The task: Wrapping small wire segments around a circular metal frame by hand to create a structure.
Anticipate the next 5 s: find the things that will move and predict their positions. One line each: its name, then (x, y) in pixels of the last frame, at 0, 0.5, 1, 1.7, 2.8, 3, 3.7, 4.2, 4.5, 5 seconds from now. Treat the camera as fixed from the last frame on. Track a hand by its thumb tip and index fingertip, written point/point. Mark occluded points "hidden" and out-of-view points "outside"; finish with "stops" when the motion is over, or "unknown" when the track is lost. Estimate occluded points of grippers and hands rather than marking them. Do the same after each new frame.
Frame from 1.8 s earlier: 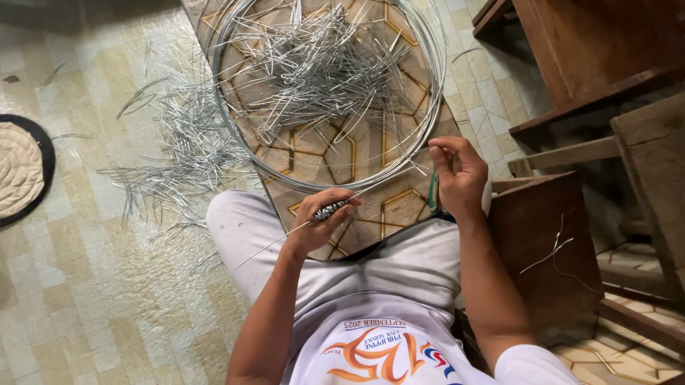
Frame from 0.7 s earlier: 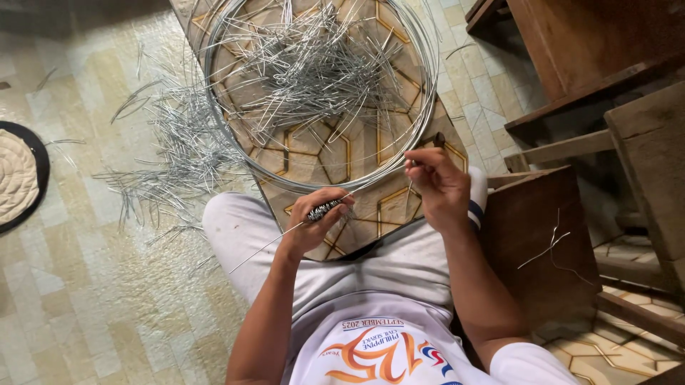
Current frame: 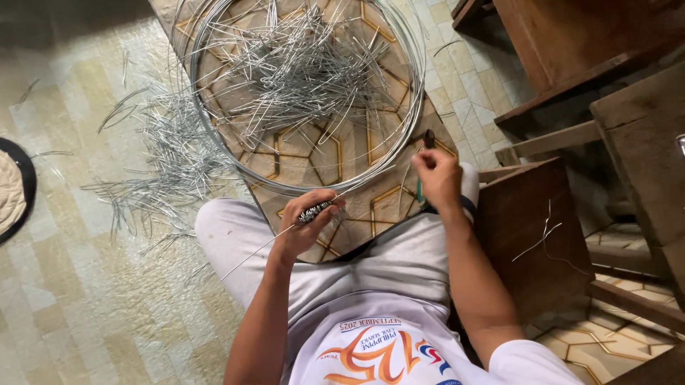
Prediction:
short bent wire segment: hidden hidden hidden hidden hidden hidden hidden (418, 145) (477, 122) (404, 166)
right hand: (413, 157)/(418, 156) (409, 196)/(401, 191) (397, 183)/(399, 183) (380, 178)/(389, 169) (457, 170)/(441, 176) (398, 141)/(392, 126) (385, 137)/(391, 138) (426, 151)/(429, 153) (494, 138)/(502, 143) (399, 164)/(408, 156)

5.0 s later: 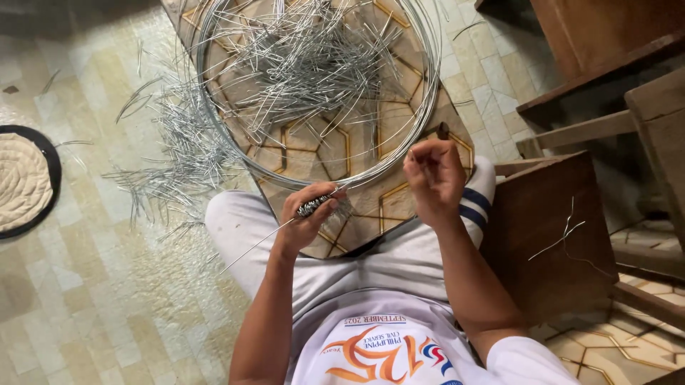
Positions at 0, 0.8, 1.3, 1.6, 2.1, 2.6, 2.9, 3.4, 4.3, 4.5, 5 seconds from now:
long wire strung with bent wire segments: (312, 206) (314, 206) (315, 208) (316, 208) (319, 209) (321, 209) (321, 210) (320, 206) (230, 209) (224, 206) (249, 189)
green-handled pliers: (442, 137) (442, 137) (442, 137) (442, 137) (442, 137) (443, 163) (475, 159) (520, 208) hidden hidden hidden
long patterned work board: (321, 126) (321, 126) (321, 126) (321, 126) (321, 126) (321, 126) (321, 126) (321, 126) (323, 55) (310, 60) (308, 54)
short bent wire segment: (413, 163) (357, 186) hidden hidden hidden hidden hidden hidden hidden hidden hidden
left hand: (337, 201)/(340, 196) (336, 202)/(338, 195) (338, 208)/(334, 175) (339, 208)/(341, 190) (340, 206)/(343, 194) (341, 205)/(345, 195) (342, 208)/(347, 197) (341, 199)/(346, 191) (244, 197)/(251, 202) (242, 194)/(248, 193) (272, 181)/(271, 183)
right hand: (408, 161)/(419, 152) (355, 200)/(352, 175) (361, 188)/(353, 184) (361, 188)/(355, 183) (356, 194)/(353, 187) (425, 174)/(445, 154) (458, 171)/(476, 154) (498, 216)/(519, 208) (446, 106)/(445, 129) (438, 104)/(441, 124) (435, 104)/(445, 125)

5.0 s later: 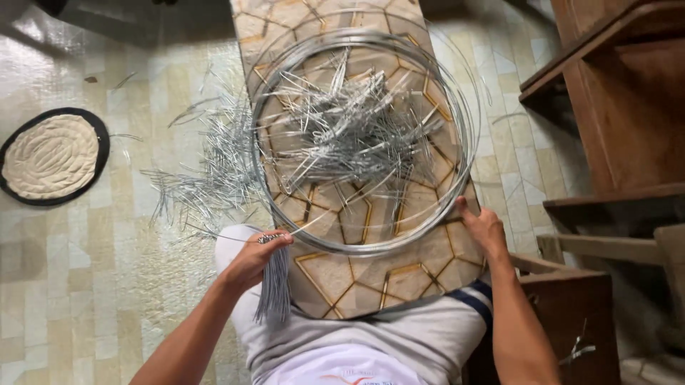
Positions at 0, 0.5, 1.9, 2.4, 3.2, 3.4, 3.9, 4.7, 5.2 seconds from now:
long wire strung with bent wire segments: (270, 242) (247, 239) (231, 224) (235, 249) (228, 261) (199, 275) (335, 298) (380, 313) (328, 280)
long patterned work board: (355, 150) (340, 136) (337, 137) (346, 165) (346, 159) (345, 163) (342, 173) stops
left hand: (292, 239)/(291, 240) (269, 233)/(269, 236) (254, 220)/(253, 220) (258, 247)/(258, 244) (253, 264)/(257, 260) (226, 270)/(233, 266) (361, 308)/(369, 297) (389, 323)/(398, 303) (353, 283)/(359, 279)
right hand: (463, 199)/(468, 217) (461, 208)/(461, 236) (455, 202)/(463, 231) (463, 230)/(469, 254) (460, 223)/(469, 247) (459, 223)/(467, 240) (393, 307)/(375, 274) (422, 314)/(418, 298) (392, 273)/(396, 263)

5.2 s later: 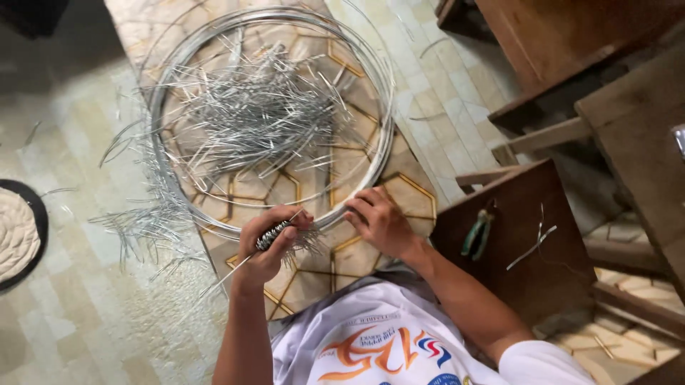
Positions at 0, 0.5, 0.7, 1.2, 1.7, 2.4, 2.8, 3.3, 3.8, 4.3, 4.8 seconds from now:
long wire strung with bent wire segments: (272, 235) (265, 233) (265, 232) (261, 232) (260, 231) (259, 234) (261, 228) (261, 240) (266, 250) (262, 258) (259, 257)
short bent wire segment: hidden hidden hidden hidden (355, 180) (341, 168) (296, 203) hidden hidden hidden hidden
left hand: (296, 230)/(303, 226) (289, 224)/(296, 223) (289, 224)/(294, 217) (285, 224)/(292, 219) (283, 222)/(290, 218) (282, 227)/(289, 223) (279, 222)/(285, 211) (277, 232)/(274, 214) (284, 238)/(280, 222) (284, 245)/(282, 230) (281, 249)/(287, 237)
right hand: (345, 215)/(347, 205) (341, 129)/(353, 115) (344, 127)/(351, 121) (351, 123)/(352, 121) (347, 183)/(344, 176) (346, 170)/(342, 158) (305, 211)/(299, 196) (291, 227)/(283, 213) (297, 239)/(297, 216) (288, 247)/(289, 228) (300, 235)/(278, 217)

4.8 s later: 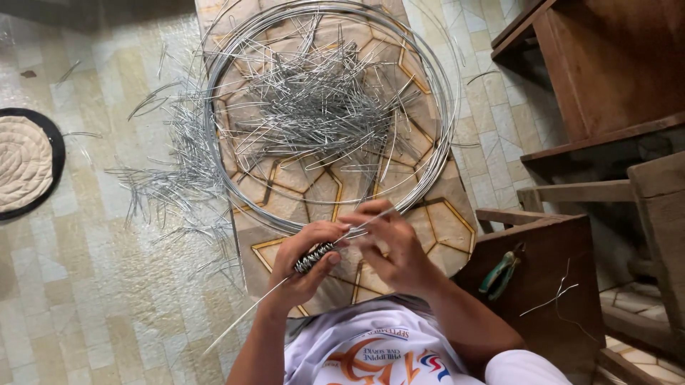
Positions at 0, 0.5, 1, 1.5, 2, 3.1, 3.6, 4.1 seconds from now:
long wire strung with bent wire segments: (314, 257) (303, 252) (304, 250) (305, 250) (305, 248) (310, 245) (311, 248) (301, 242)
short bent wire segment: hidden hidden (418, 159) (446, 178) (403, 187) hidden hidden hidden
left hand: (339, 254)/(345, 242) (327, 248)/(334, 242) (327, 246)/(333, 242) (327, 245)/(334, 240) (327, 245)/(333, 241) (333, 246)/(334, 219) (333, 249)/(338, 229) (324, 240)/(328, 223)
right hand: (355, 242)/(340, 219) (404, 132)/(413, 137) (424, 174)/(431, 177) (459, 180)/(466, 184) (401, 198)/(411, 182) (338, 240)/(338, 230) (335, 243)/(338, 228) (369, 204)/(363, 193)

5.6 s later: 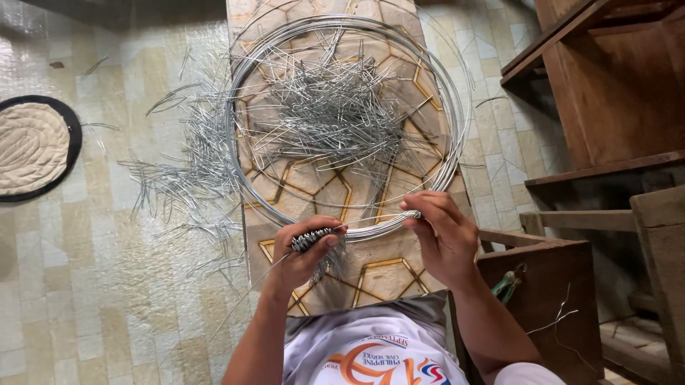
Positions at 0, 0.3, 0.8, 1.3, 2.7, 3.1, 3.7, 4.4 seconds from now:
short bent wire segment: (412, 214) (380, 220) hidden hidden hidden hidden hidden hidden
short bent wire segment: hidden hidden hidden hidden (400, 200) (363, 213) hidden hidden
left hand: (337, 238)/(340, 227) (337, 238)/(341, 226) (339, 235)/(340, 215) (329, 234)/(329, 224) (331, 233)/(330, 223) (327, 234)/(327, 224) (334, 243)/(331, 211) (338, 247)/(340, 231)
right hand: (404, 218)/(404, 199) (383, 226)/(387, 209) (341, 236)/(339, 227) (362, 237)/(360, 223) (422, 201)/(418, 202) (374, 211)/(368, 211) (352, 230)/(348, 223) (362, 188)/(360, 173)

